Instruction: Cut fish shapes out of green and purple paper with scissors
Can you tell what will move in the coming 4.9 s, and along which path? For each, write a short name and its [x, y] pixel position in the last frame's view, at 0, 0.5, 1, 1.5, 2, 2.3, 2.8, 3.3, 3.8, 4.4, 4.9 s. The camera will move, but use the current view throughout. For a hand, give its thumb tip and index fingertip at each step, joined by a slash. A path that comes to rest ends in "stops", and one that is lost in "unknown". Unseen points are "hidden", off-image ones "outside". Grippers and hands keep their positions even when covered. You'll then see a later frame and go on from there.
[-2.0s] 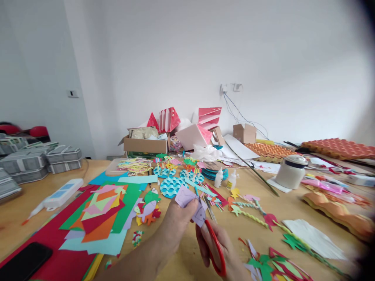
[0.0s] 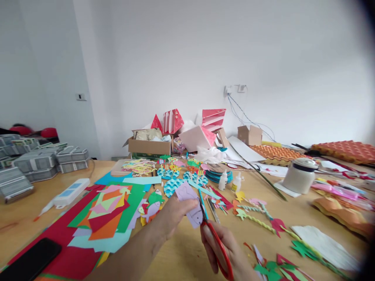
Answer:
red-handled scissors: [213, 237] [213, 237] [212, 235] [212, 235] [226, 215] [224, 219] [240, 212] [233, 214] [209, 235] stops
purple paper with fish outline: [191, 204] [190, 203] [191, 204] [191, 205] [196, 209] [200, 223] [215, 201] [207, 198] [196, 184] [200, 188] [200, 188]
left hand: [200, 202]/[199, 202] [199, 202]/[198, 201] [201, 204]/[199, 203] [201, 204]/[200, 205] [203, 218]/[201, 220] [203, 234]/[202, 234] [201, 197]/[201, 204] [202, 202]/[202, 206] [193, 189]/[193, 193] [199, 194]/[200, 197] [200, 194]/[200, 196]
right hand: [202, 223]/[204, 246] [202, 225]/[204, 247] [200, 223]/[202, 244] [199, 222]/[202, 244] [207, 219]/[210, 215] [204, 225]/[210, 218] [217, 208]/[223, 212] [217, 208]/[218, 216] [197, 223]/[197, 242] [199, 222]/[200, 242] [201, 220]/[200, 239]

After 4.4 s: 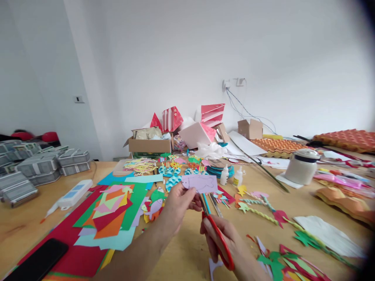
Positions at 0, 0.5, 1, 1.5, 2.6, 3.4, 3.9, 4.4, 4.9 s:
purple paper with fish outline: [200, 183] [200, 184] [201, 183] [200, 183] [202, 185] [203, 191] [202, 191] [203, 191] [197, 193]
left hand: [199, 189]/[200, 192] [200, 189]/[201, 192] [200, 190]/[201, 192] [199, 190]/[201, 192] [198, 188]/[200, 193] [198, 191]/[200, 197] [197, 192]/[199, 197] [198, 193]/[200, 198] [191, 193]/[190, 194]
right hand: [201, 216]/[203, 236] [202, 215]/[202, 234] [203, 214]/[202, 232] [202, 215]/[199, 234] [201, 216]/[206, 235] [199, 220]/[208, 239] [198, 223]/[208, 240] [199, 222]/[209, 239] [199, 224]/[212, 241]

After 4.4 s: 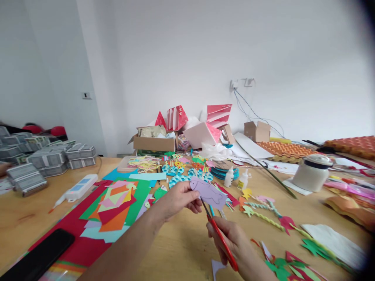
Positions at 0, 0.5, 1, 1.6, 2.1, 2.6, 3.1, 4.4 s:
purple paper with fish outline: [209, 192] [203, 193] [199, 192] [199, 195] stops
left hand: [204, 193]/[206, 199] [197, 194]/[195, 194] [209, 201]/[206, 191] [209, 197]/[207, 190] [210, 197]/[208, 191] [211, 197]/[210, 191] [210, 197]/[209, 191] [209, 196]/[210, 194]
right hand: [204, 223]/[213, 240] [204, 225]/[216, 242] [211, 217]/[209, 237] [211, 216]/[208, 237] [211, 217]/[205, 236] [209, 217]/[207, 235] [207, 218]/[207, 237] [205, 217]/[208, 235]

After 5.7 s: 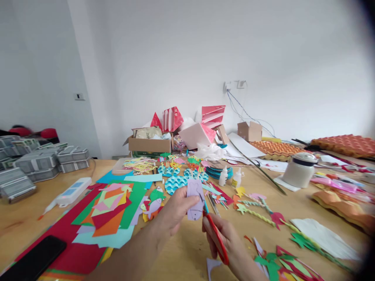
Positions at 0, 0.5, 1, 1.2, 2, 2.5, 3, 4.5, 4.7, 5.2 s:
red-handled scissors: [213, 227] [213, 227] [212, 227] [212, 227] [211, 228] [211, 228] [212, 229] [212, 229] [215, 232] [218, 233]
purple paper with fish outline: [195, 199] [195, 199] [194, 201] [193, 201] [192, 201] [193, 202] [192, 202] [195, 202] [200, 208] [202, 208]
left hand: [203, 199]/[205, 196] [201, 195]/[201, 194] [200, 196]/[202, 194] [200, 197]/[203, 194] [199, 195]/[204, 192] [199, 196]/[203, 195] [200, 196]/[203, 195] [200, 192]/[198, 191] [204, 195]/[202, 195] [203, 196]/[200, 195]

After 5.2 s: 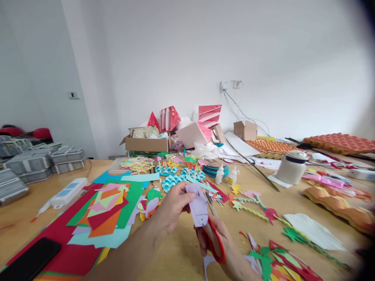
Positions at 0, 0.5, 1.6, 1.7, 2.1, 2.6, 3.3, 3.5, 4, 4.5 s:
red-handled scissors: [213, 229] [215, 234] [216, 238] stops
purple paper with fish outline: [198, 205] [202, 207] [205, 207] [206, 207] [206, 207] [204, 208] [204, 210] [203, 211] stops
left hand: [199, 194]/[196, 193] [202, 195]/[197, 195] [202, 197]/[198, 195] [202, 197]/[198, 194] [199, 194]/[198, 195] [199, 195]/[196, 199] stops

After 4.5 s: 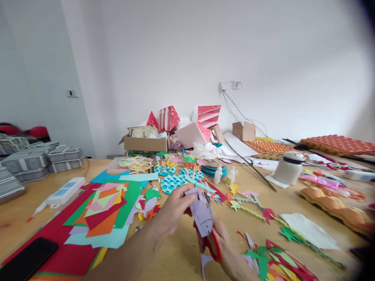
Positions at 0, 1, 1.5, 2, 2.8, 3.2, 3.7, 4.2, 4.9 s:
red-handled scissors: [214, 237] [214, 233] [211, 227] [209, 224] stops
purple paper with fish outline: [200, 212] [198, 212] [196, 211] [193, 211] [191, 213] [190, 212] [188, 210] [188, 211] [185, 210]

